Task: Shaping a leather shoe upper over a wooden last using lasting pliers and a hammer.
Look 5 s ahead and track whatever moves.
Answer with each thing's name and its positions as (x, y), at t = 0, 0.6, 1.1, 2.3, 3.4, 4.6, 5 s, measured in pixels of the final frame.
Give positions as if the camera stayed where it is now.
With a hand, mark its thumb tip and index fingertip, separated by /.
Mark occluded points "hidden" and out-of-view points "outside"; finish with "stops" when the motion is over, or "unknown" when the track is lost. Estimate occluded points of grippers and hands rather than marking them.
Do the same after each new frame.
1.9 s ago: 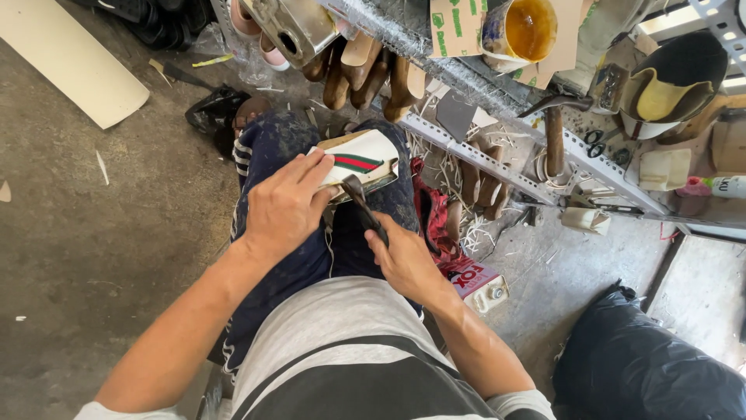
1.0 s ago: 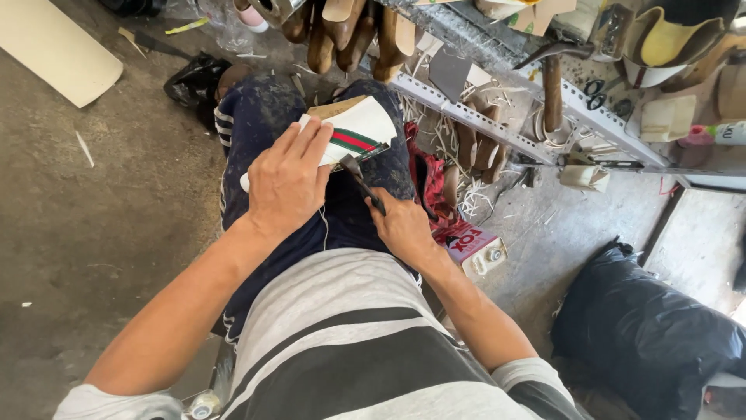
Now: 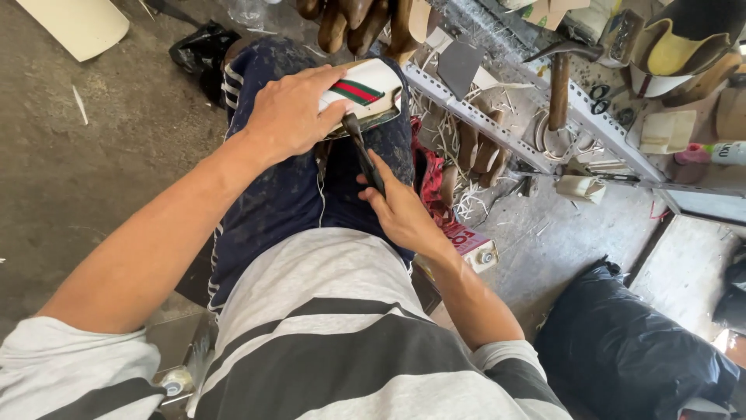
white striped shoe on wooden last: (342, 103) (335, 102) (342, 103) (355, 105) (338, 107) (328, 114) (324, 109)
black-handled lasting pliers: (364, 154) (395, 144) (407, 151) (397, 148) (394, 151) (368, 125) (407, 199)
left hand: (342, 104)/(341, 68) (339, 98)/(343, 69) (339, 117)/(334, 80) (349, 126)/(365, 81) (368, 87)/(374, 61) (339, 118)/(370, 58) (296, 139)/(296, 88)
right hand: (371, 189)/(369, 148) (390, 162)/(401, 132) (397, 160)/(385, 159) (399, 168)/(400, 155) (390, 173)/(403, 125) (378, 151)/(375, 110) (413, 187)/(383, 185)

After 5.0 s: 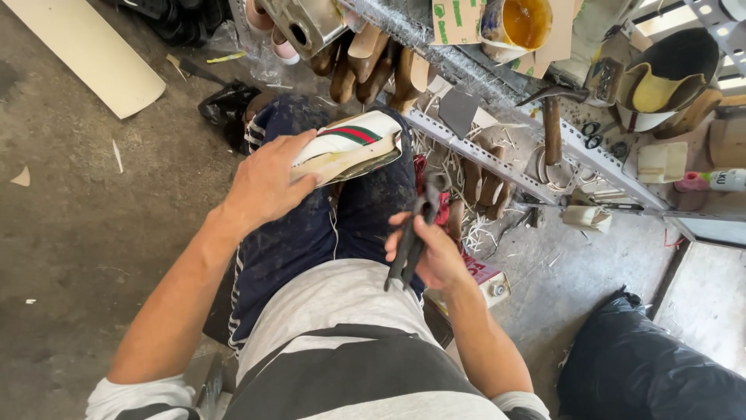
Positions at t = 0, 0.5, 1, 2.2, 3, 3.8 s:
white striped shoe on wooden last: (338, 152) (333, 154) (322, 161) (338, 177) (345, 176) (335, 159)
black-handled lasting pliers: (415, 231) (368, 216) (390, 234) (370, 230) (373, 220) (359, 198)
left hand: (313, 179)/(313, 135) (313, 181)/(308, 143) (308, 186)/(302, 156) (326, 219)/(328, 193) (331, 214)/(334, 187) (311, 185)/(314, 158)
right hand: (420, 220)/(393, 218) (361, 238)/(352, 228) (401, 234)/(371, 220) (392, 256)/(395, 246) (401, 237)/(404, 234) (375, 218)/(377, 204)

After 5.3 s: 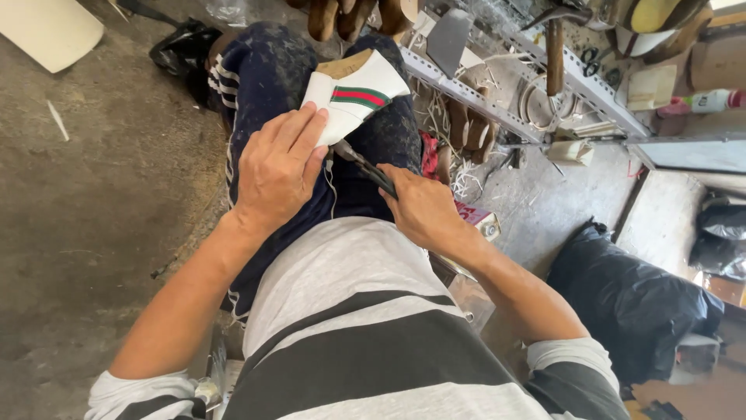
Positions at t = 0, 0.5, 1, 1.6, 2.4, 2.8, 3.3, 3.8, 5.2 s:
black-handled lasting pliers: (371, 170) (365, 150) (362, 154) (356, 157) (372, 155) (376, 160) (368, 141) (367, 151) (370, 136)
left hand: (324, 146)/(326, 112) (318, 132)/(317, 101) (316, 131)/(318, 95) (319, 124)/(311, 85) (332, 135)/(324, 100) (334, 140)/(329, 106) (323, 123)/(315, 85) (324, 122)/(310, 83) (327, 119)/(321, 85)
right hand: (384, 190)/(381, 171) (381, 173)/(388, 163) (369, 173)/(381, 175) (362, 174)/(376, 177) (385, 177)/(384, 157) (387, 180)/(400, 174) (376, 156)/(383, 151) (370, 162)/(375, 172) (377, 151)/(388, 148)

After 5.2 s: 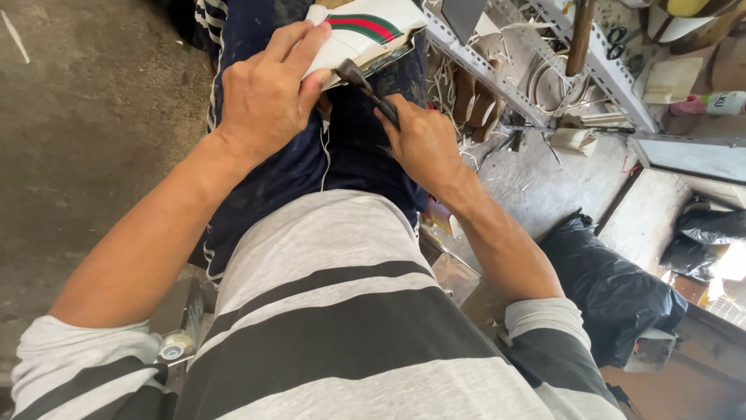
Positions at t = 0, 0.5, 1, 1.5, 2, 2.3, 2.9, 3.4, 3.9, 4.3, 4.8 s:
black-handled lasting pliers: (373, 96) (374, 102) (370, 104) (384, 93) (379, 108) (373, 121) (379, 105) (374, 107) (374, 97) (377, 100) (382, 97)
left hand: (327, 68)/(324, 26) (328, 69)/(324, 18) (336, 59)/(327, 16) (338, 61)/(336, 20) (334, 64)/(335, 22) (326, 59)/(327, 16) (332, 79)/(336, 32) (339, 75)/(335, 32) (340, 65)/(332, 14) (341, 63)/(335, 14) (338, 57)/(333, 11)
right hand: (379, 114)/(391, 112) (375, 116)/(382, 129) (378, 120)/(376, 108) (391, 116)/(404, 120) (383, 127)/(384, 144) (390, 144)/(385, 123) (387, 126)/(403, 134) (382, 123)/(393, 121) (392, 118)/(408, 109) (383, 116)/(380, 100) (385, 110)/(388, 117)

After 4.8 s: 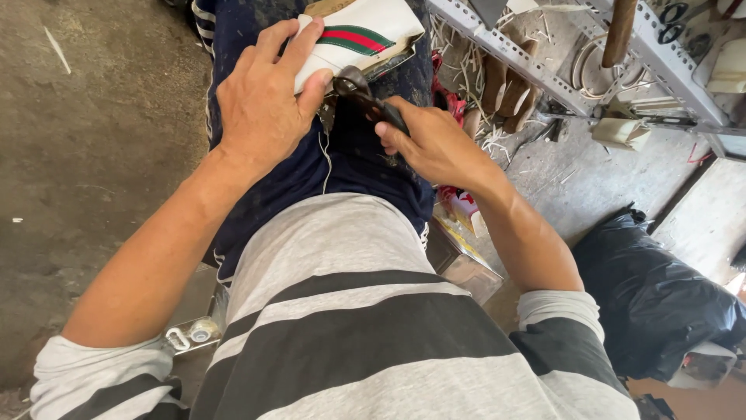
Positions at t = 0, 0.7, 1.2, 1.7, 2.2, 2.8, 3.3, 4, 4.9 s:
white striped shoe on wooden last: (344, 47) (345, 53) (350, 63) (353, 72) (346, 71) (348, 69) (352, 65) (359, 78) (316, 79)
black-handled lasting pliers: (377, 108) (392, 185) stops
wooden-handled hammer: (620, 27) (620, 27) outside (387, 10) (385, 68) (386, 90) (394, 88) (453, 98) (283, 98)
left hand: (323, 72)/(315, 24) (331, 80)/(315, 17) (334, 66)/(318, 46) (336, 76)/(319, 54) (335, 78)/(318, 49) (352, 88)/(320, 45) (347, 103)/(315, 57) (320, 127)/(313, 57) (291, 103)/(290, 47)
right hand: (378, 125)/(384, 130) (418, 198)/(405, 150) (600, 16)/outside (366, 30)/(393, 59) (382, 86)/(392, 96) (374, 104)/(386, 88) (385, 106)/(387, 97) (433, 109)/(435, 106) (304, 104)/(325, 95)

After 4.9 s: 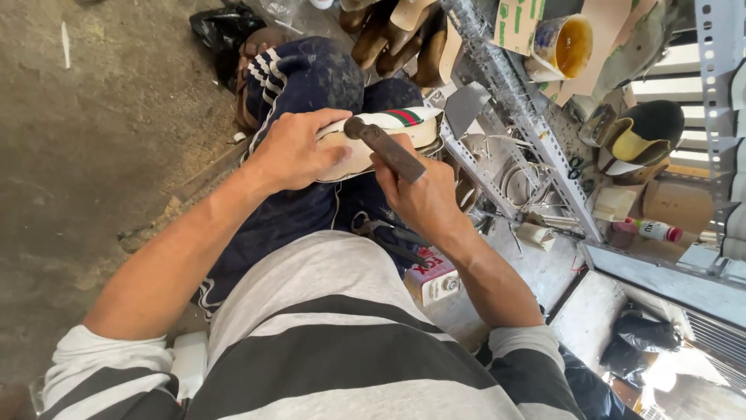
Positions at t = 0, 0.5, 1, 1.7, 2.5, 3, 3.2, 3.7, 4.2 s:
white striped shoe on wooden last: (367, 142) (366, 146) (365, 147) (370, 140) (383, 136) (382, 133) (380, 134) (381, 134) (389, 149)
wooden-handled hammer: (388, 150) (380, 163) (384, 161) (464, 147) (429, 184) (396, 178) (392, 172) (446, 163) (461, 172)
left hand: (344, 154)/(353, 116) (345, 158)/(341, 86) (345, 159)/(326, 69) (340, 155)/(331, 73) (369, 160)/(349, 103) (364, 162)/(339, 100) (361, 158)/(332, 98) (367, 157)/(343, 102) (367, 181)/(361, 146)
right hand: (373, 158)/(387, 156) (354, 173)/(366, 157) (372, 163)/(373, 152) (442, 152)/(441, 160) (415, 193)/(412, 182) (383, 182)/(394, 177) (382, 174)/(388, 172) (425, 171)/(441, 174) (451, 177)/(451, 186)

